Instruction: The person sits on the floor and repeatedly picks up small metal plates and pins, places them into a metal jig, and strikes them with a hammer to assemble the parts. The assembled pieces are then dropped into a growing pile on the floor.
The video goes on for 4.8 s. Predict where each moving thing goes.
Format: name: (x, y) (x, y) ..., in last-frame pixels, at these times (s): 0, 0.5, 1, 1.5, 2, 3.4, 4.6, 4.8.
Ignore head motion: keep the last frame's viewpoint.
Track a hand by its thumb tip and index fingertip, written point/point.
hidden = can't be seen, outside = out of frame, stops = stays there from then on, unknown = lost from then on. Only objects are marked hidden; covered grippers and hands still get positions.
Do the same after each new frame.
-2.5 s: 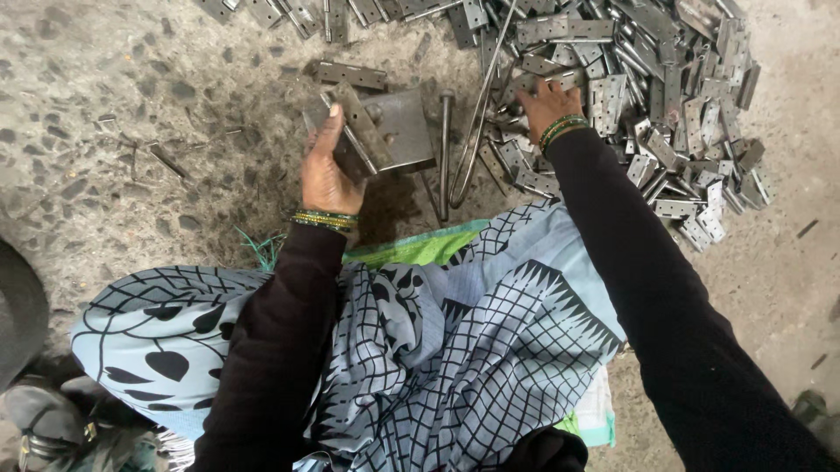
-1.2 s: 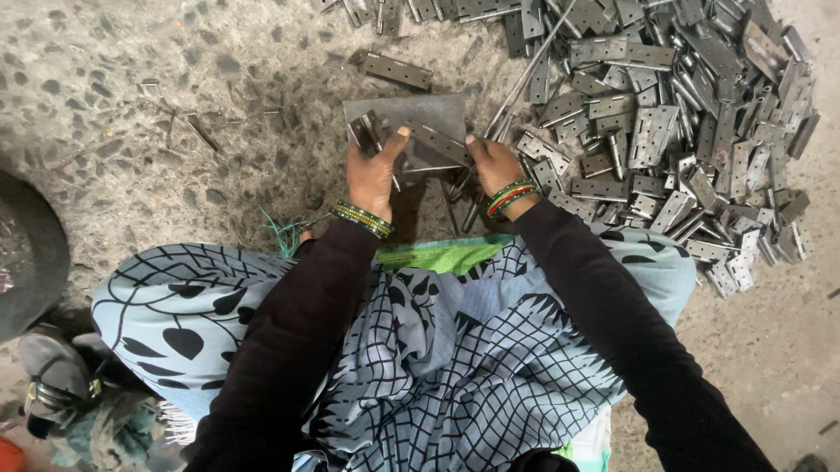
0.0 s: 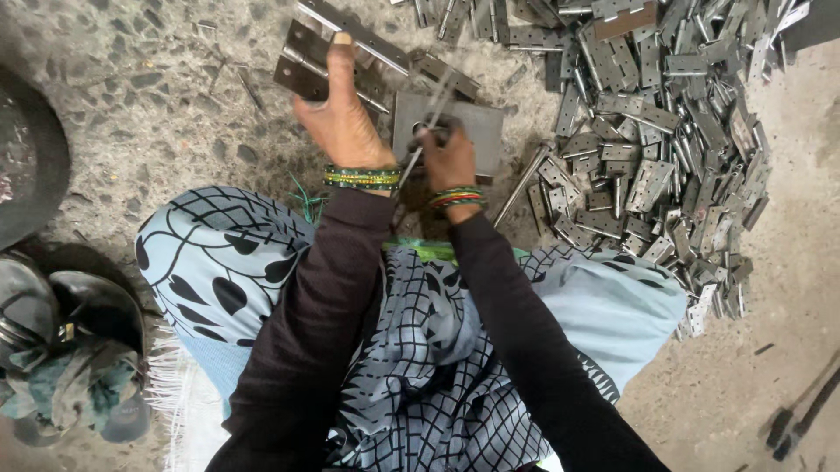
steel butt hinge: (318, 68) (360, 60) (431, 136) (461, 149) (446, 151) (443, 150) (443, 151) (451, 148)
steel butt hinge: (354, 37) (405, 48) (486, 142) (490, 148) (484, 147) hidden hidden hidden
long thin metal rods: (427, 128) (410, 116) (393, 103) stops
left hand: (344, 51)/(326, 52) (398, 58)/(376, 49) (458, 122)/(418, 121) (493, 150)/(477, 137) (472, 144)/(457, 135) (460, 138)/(459, 137) (468, 132)/(459, 134) (470, 140)/(465, 141)
right hand: (423, 131)/(433, 125) (440, 84)/(417, 104) (505, 147)/(497, 153) (507, 157)/(485, 164) (512, 149)/(500, 154) (553, 133)/(553, 116) (498, 179)/(498, 152) (520, 181)/(531, 142)

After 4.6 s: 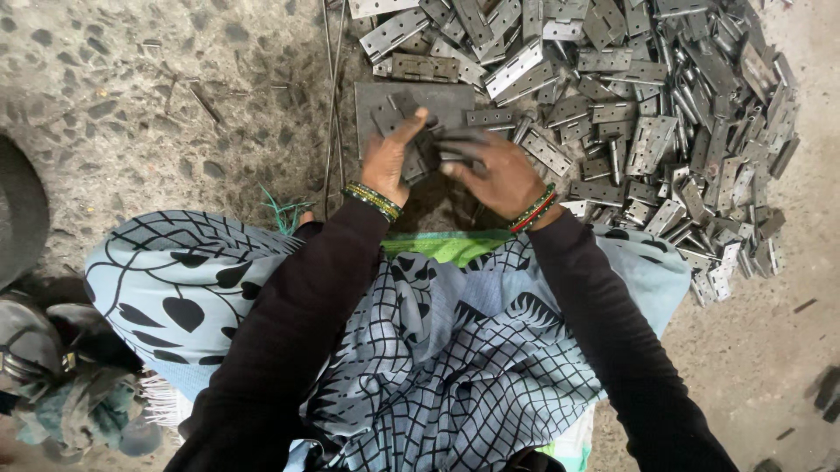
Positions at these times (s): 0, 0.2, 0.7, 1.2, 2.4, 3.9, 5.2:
steel hinge plate: hidden (514, 85) (475, 107) hidden hidden hidden hidden
left hand: (416, 115)/(414, 117) (422, 123)/(421, 124) (419, 110)/(380, 118) (416, 126)/(418, 121) (427, 125)/(390, 112) (432, 135)/(403, 113) (427, 127)/(406, 114)
right hand: (457, 161)/(453, 132) (491, 158)/(497, 114) (496, 105)/(499, 96) (508, 111)/(517, 76) (440, 160)/(438, 150) (447, 156)/(443, 143) (444, 151)/(446, 154)

